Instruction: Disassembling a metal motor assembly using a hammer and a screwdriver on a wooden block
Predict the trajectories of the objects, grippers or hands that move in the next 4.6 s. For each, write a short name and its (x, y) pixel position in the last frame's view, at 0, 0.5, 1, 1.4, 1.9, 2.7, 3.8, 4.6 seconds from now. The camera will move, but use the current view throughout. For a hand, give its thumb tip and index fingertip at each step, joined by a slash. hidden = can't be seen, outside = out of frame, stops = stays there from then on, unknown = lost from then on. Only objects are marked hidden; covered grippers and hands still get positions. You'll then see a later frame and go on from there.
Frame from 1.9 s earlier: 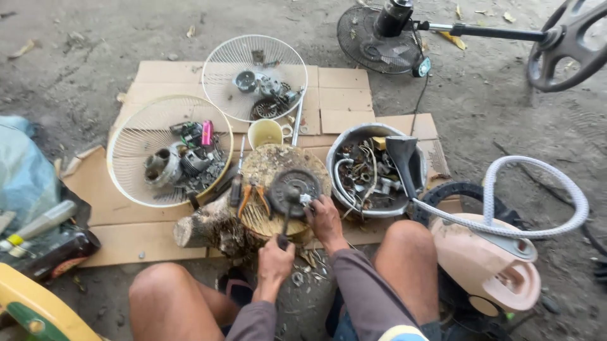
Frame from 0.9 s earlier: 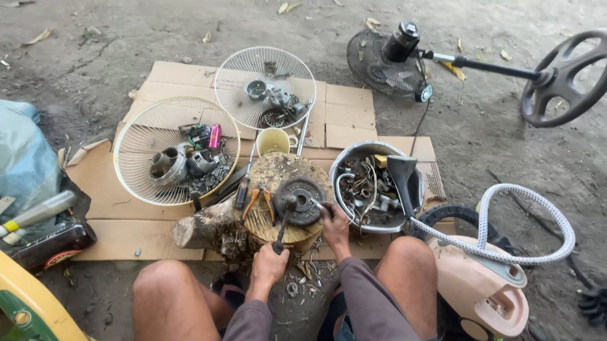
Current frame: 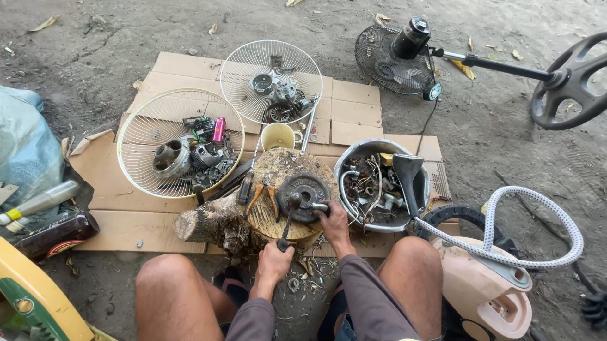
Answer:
ball-peen hammer with black handle: (288, 222) (296, 221) (342, 182) (295, 214) (316, 212) (336, 201) (297, 214) (294, 228)
dark-handled screwdriver: (249, 174) (249, 174) (249, 174) (249, 174) (249, 174) (249, 174) (249, 174) (252, 197)
left hand: (287, 249)/(286, 256) (289, 249)/(289, 254) (317, 222)/(312, 225) (288, 243)/(286, 249) (309, 238)/(307, 242) (317, 235)/(307, 210) (302, 221)/(282, 231) (255, 224)/(254, 218)

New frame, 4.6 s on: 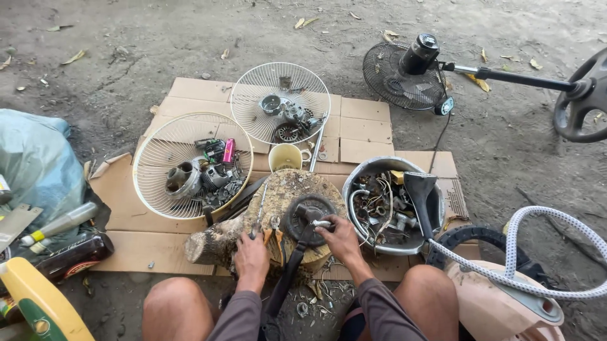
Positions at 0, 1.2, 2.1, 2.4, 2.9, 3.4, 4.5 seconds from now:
small silver metal motor part: (322, 224) (325, 219) (338, 215) (338, 216) (349, 224) (346, 224) (338, 243)
orange-handled pliers: (275, 237) (275, 237) (270, 231) (273, 235) (263, 221) (287, 241) (307, 268)
left hand: (262, 247)/(261, 240) (277, 227)/(267, 214) (293, 252)/(267, 233) (279, 238)/(269, 241) (268, 247)/(272, 212) (299, 263)/(301, 235) (295, 277)/(308, 269)
right hand: (315, 230)/(318, 223) (321, 226)/(321, 213) (338, 216)/(336, 206) (343, 215)/(340, 205) (351, 204)/(343, 214) (341, 219)/(333, 223) (328, 232)/(327, 240)

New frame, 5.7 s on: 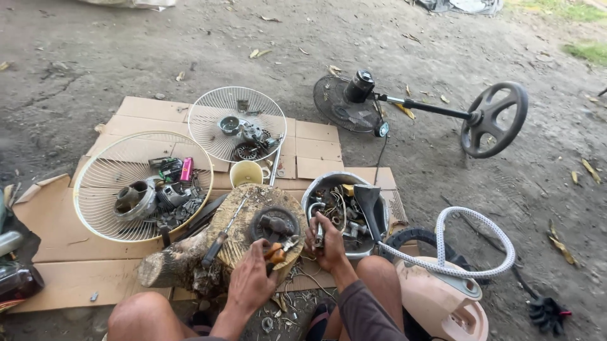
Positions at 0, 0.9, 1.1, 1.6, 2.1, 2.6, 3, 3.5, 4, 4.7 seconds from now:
small silver metal motor part: (320, 236) (322, 238) (320, 236) (315, 238) (314, 235) (348, 224) (326, 237) (318, 239) (343, 230) (320, 241)
orange-handled pliers: (276, 253) (284, 258) (287, 258) (288, 260) (292, 264) (246, 249) (292, 260) (292, 262) (299, 283) (292, 257)
left hand: (287, 265)/(265, 245) (279, 279)/(278, 263) (283, 286)/(282, 266) (273, 278)/(279, 266) (278, 283)/(281, 275) (246, 269)/(242, 267) (287, 287)/(285, 272) (285, 286)/(285, 275) (292, 305)/(291, 294) (280, 272)/(289, 256)
right hand: (319, 214)/(316, 230) (325, 218)/(321, 232) (326, 217)/(319, 233) (320, 219)/(315, 235) (317, 216)/(314, 233) (354, 207)/(348, 216) (330, 217)/(325, 229) (321, 218)/(315, 235) (357, 206)/(349, 221) (319, 218)/(320, 227)

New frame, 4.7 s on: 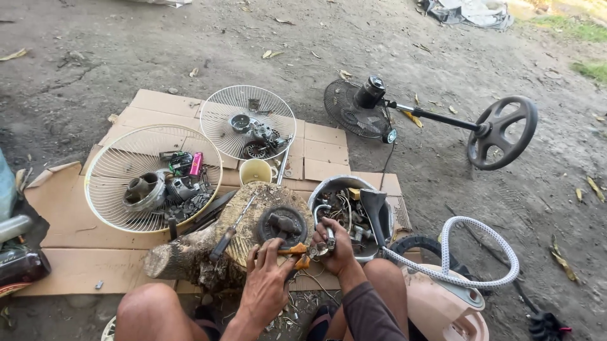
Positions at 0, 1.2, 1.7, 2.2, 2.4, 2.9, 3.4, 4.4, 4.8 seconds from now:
small silver metal motor part: (327, 242) (315, 247) (309, 256) (312, 253) (312, 255) (310, 257) (305, 260) (309, 243) (307, 244)
orange-handled pliers: (299, 256) (290, 264) (291, 271) (292, 270) (293, 270) (292, 272) (288, 277) (280, 265) (282, 267)
left hand: (286, 269)/(296, 254) (269, 277)/(285, 262) (274, 295)/(280, 283) (273, 287)/(282, 273) (277, 298)/(279, 275) (275, 283)/(280, 273) (265, 283)/(272, 278) (259, 276)/(270, 255) (263, 275)/(270, 266)
right hand: (327, 219)/(328, 228) (315, 228)/(305, 234) (311, 228)/(313, 247) (309, 231)/(307, 235) (306, 234)/(311, 243) (306, 234)/(309, 255) (303, 234)/(303, 252) (313, 226)/(309, 235) (311, 226)/(308, 236)

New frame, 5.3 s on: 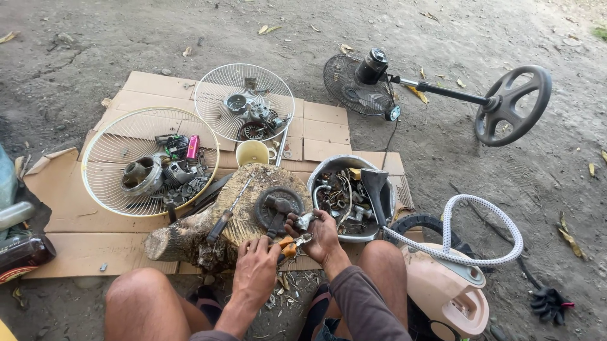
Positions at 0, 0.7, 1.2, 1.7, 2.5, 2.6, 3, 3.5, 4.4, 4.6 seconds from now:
small silver metal motor part: (304, 222) (306, 223) (298, 225) (296, 227) (286, 238) (292, 231) (310, 224) (305, 224) (311, 222) (306, 226)
orange-handled pliers: (287, 247) (280, 236) (281, 233) (282, 233) (272, 228) (271, 228) (279, 242) (280, 241) (279, 235) (282, 236)
left hand: (268, 260)/(275, 250) (280, 252)/(276, 241) (281, 247)/(279, 232) (284, 247)/(277, 232) (277, 244)/(268, 233) (270, 249)/(265, 233) (270, 266)/(273, 246) (265, 258)/(273, 244) (274, 254)/(273, 238) (260, 253)/(279, 233)
right hand: (318, 212)/(297, 211) (315, 209)/(302, 212) (291, 229)/(283, 235) (286, 231)/(280, 233) (287, 224)/(279, 238) (299, 218)/(291, 227) (319, 210)/(310, 216) (316, 211)/(305, 218) (318, 207)/(309, 214) (310, 206)/(305, 217)

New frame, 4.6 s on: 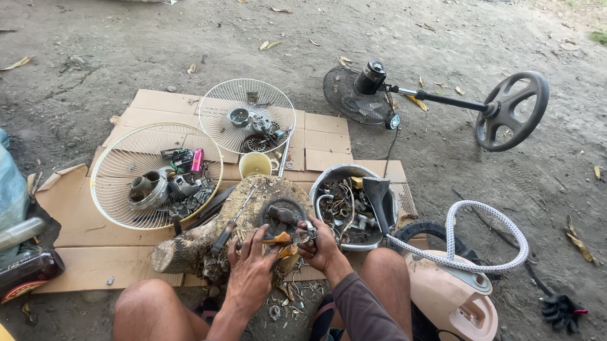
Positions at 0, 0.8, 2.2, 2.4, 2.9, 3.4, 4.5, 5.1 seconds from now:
small silver metal motor part: (307, 234) (303, 238) (300, 231) (295, 237) (314, 230) (313, 227) (305, 231) (298, 236)
orange-handled pliers: (284, 244) (282, 246) (285, 258) (277, 249) (290, 260) (293, 263) (288, 263) (284, 263)
left hand: (262, 262)/(281, 242) (273, 259)/(270, 253) (282, 278)/(286, 285) (273, 268)/(270, 263) (283, 282)/(284, 281) (288, 288)/(298, 289) (288, 288)/(299, 277) (282, 286)/(292, 279)
right hand: (311, 215)/(306, 225) (303, 218)/(299, 233) (308, 219)/(296, 230) (299, 222)/(291, 230) (322, 215)/(310, 225) (323, 215)/(307, 223) (312, 216)/(298, 227) (306, 220)/(295, 226)

